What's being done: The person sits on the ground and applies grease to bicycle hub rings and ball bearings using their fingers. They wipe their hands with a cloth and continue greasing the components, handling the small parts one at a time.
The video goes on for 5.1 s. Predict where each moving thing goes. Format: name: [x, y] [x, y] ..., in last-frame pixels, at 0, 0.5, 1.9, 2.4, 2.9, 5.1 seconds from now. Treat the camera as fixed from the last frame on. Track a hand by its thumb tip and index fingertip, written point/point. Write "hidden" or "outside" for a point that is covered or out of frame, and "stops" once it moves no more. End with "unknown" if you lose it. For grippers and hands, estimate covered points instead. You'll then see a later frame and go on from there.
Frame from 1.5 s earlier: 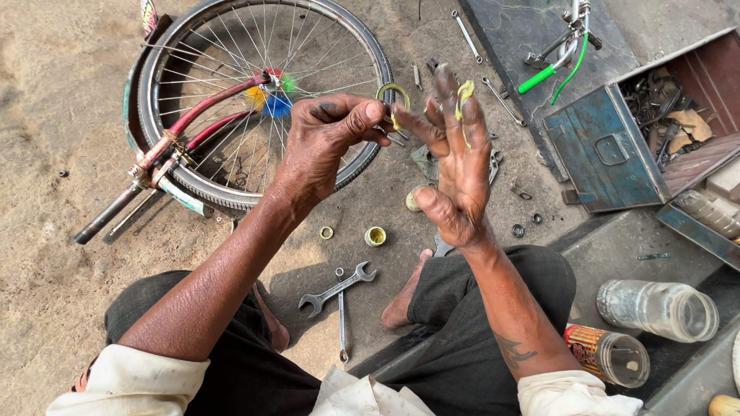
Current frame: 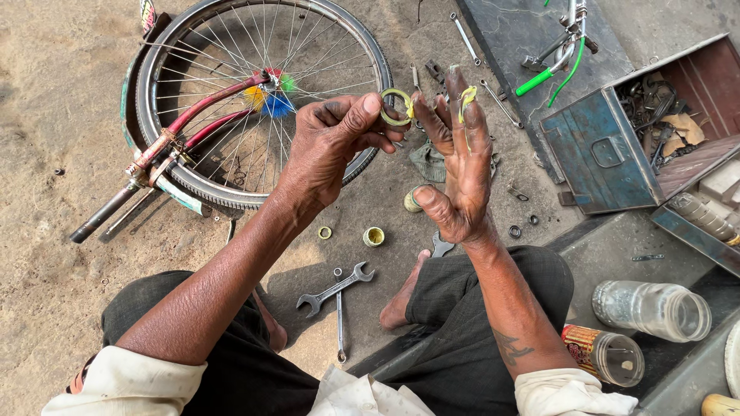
thin metal bearing ring: [395, 107] [399, 115] hidden hidden [334, 247] [334, 247]
left hand: [371, 105]/[388, 115] [374, 114]/[391, 124] [353, 109]/[355, 112] [325, 259]/[324, 266] [314, 244]/[316, 268] unknown
right hand: [422, 195]/[470, 114] [449, 181]/[501, 88] [527, 143]/[589, 90] unknown

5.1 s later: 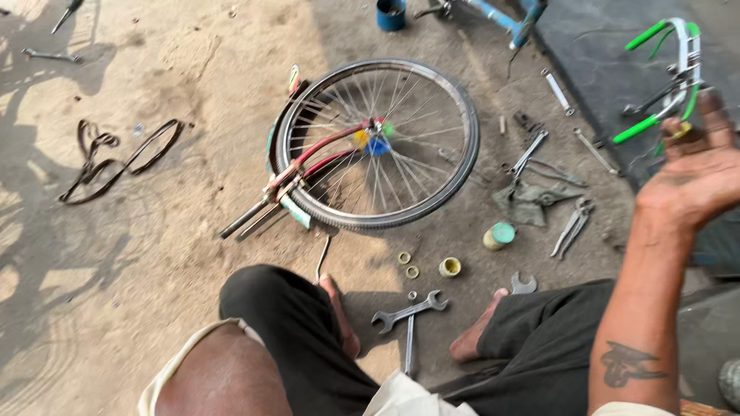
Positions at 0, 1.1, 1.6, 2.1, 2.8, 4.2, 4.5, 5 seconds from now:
dark steel bearing cup: [610, 285] [610, 285] [610, 285] [610, 285] [610, 285] hidden [561, 295] [537, 202]
left hand: [159, 235]/[114, 198] [335, 147]/[322, 131] [392, 301]/[389, 294] [462, 284]/[463, 274] [421, 298]/[420, 289] [565, 341]/[572, 332] [562, 325]/[551, 323] [499, 203]/[524, 196]
right hand: outside/[739, 102] outside unknown

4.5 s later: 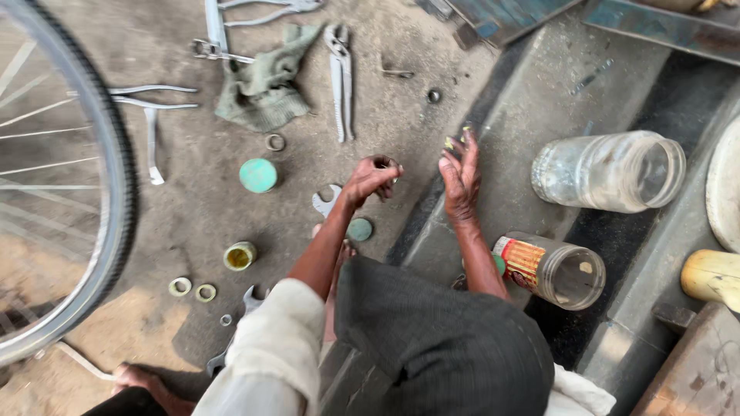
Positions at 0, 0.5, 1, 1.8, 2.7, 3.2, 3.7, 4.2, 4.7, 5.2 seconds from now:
dark steel bearing cup: [382, 164] [177, 251] outside outside outside outside outside outside outside outside
left hand: [404, 170]/[397, 169] [177, 206]/[221, 138] outside/[28, 204] outside outside outside outside outside outside [40, 360]/[135, 299]
right hand: [446, 161]/[467, 129] [449, 94]/[462, 75] outside outside [128, 402]/outside outside outside outside outside outside

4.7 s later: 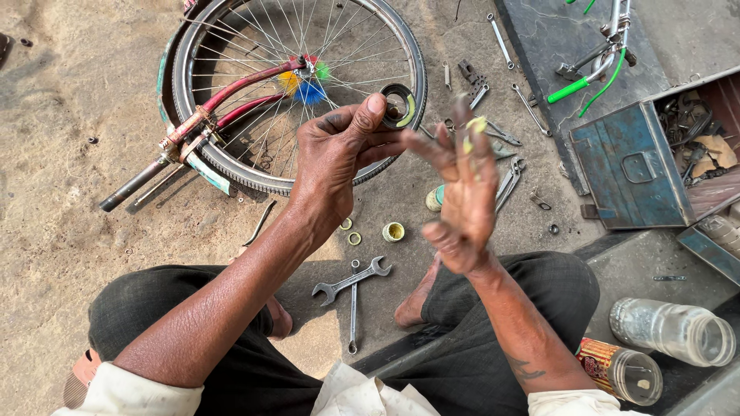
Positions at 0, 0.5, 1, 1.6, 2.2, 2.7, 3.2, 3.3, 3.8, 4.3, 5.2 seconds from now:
dark steel bearing cup: [397, 106] [441, 175] [428, 144] [419, 132] [428, 146] [423, 140] [420, 141] [419, 141] [424, 150] [425, 134] [414, 117]
left hand: [376, 106]/[389, 115] [422, 172]/[442, 185] [404, 136]/[418, 152] [395, 125]/[410, 140] [407, 141]/[420, 148] [401, 133]/[410, 147] [399, 130]/[405, 146] [398, 129]/[404, 146] [404, 137]/[413, 152] [402, 129]/[414, 142] [390, 122]/[404, 125]
right hand: [434, 221]/[486, 125] [530, 159]/[518, 79] [498, 186]/[465, 119] [457, 201]/[443, 139] [518, 147]/[460, 166] [497, 170]/[462, 150] [483, 165]/[454, 145] [489, 177]/[481, 133] [466, 218]/[512, 138] [456, 215]/[503, 136] [428, 222]/[483, 137]

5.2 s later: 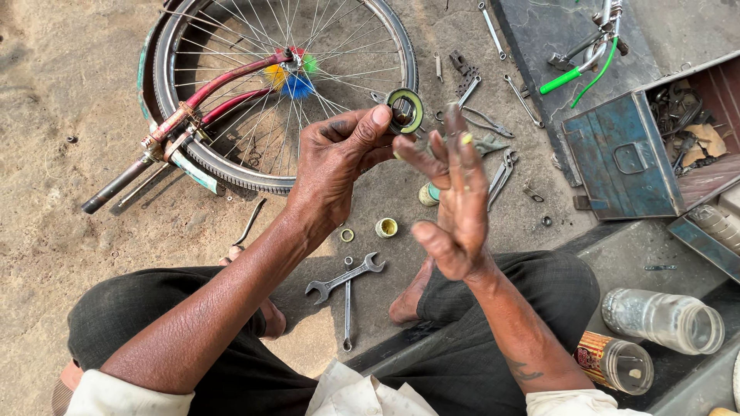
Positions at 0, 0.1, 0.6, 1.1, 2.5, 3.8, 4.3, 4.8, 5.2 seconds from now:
dark steel bearing cup: [404, 111] [406, 112] [431, 165] [415, 138] [399, 105] [411, 123] hidden hidden hidden
left hand: [380, 117]/[394, 119] [384, 121]/[399, 120] [408, 161]/[431, 171] [393, 134]/[409, 144] [377, 115]/[387, 113] [386, 126]/[399, 129] [336, 91]/[348, 90] [324, 111]/[328, 130] [331, 121]/[361, 130]
right hand: [420, 220]/[474, 132] [455, 209]/[503, 115] [493, 181]/[505, 95] [418, 213]/[465, 146] [453, 186]/[441, 155] [455, 216]/[503, 136] [434, 162]/[441, 123] [400, 245]/[396, 222] [373, 240]/[385, 224]

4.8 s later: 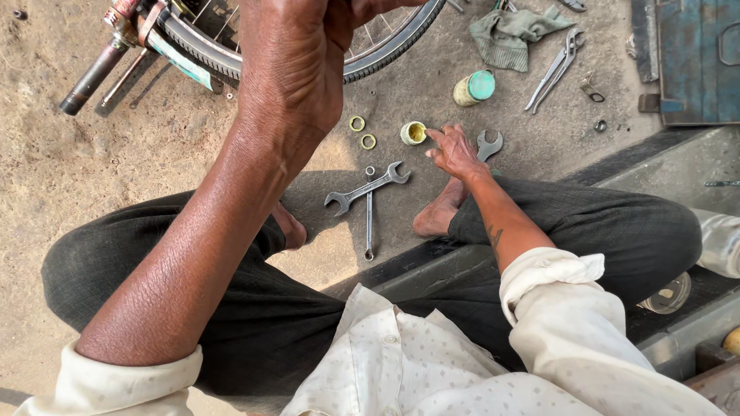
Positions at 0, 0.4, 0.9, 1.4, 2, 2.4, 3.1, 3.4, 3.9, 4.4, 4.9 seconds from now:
right hand: [424, 150]/[421, 123] [394, 144]/[408, 126] [399, 142]/[407, 132] [405, 138]/[406, 119] [399, 142]/[410, 135] [397, 142]/[403, 134] [422, 83]/[432, 51] [460, 49]/outside [487, 19]/outside [511, 74]/outside [469, 104]/outside

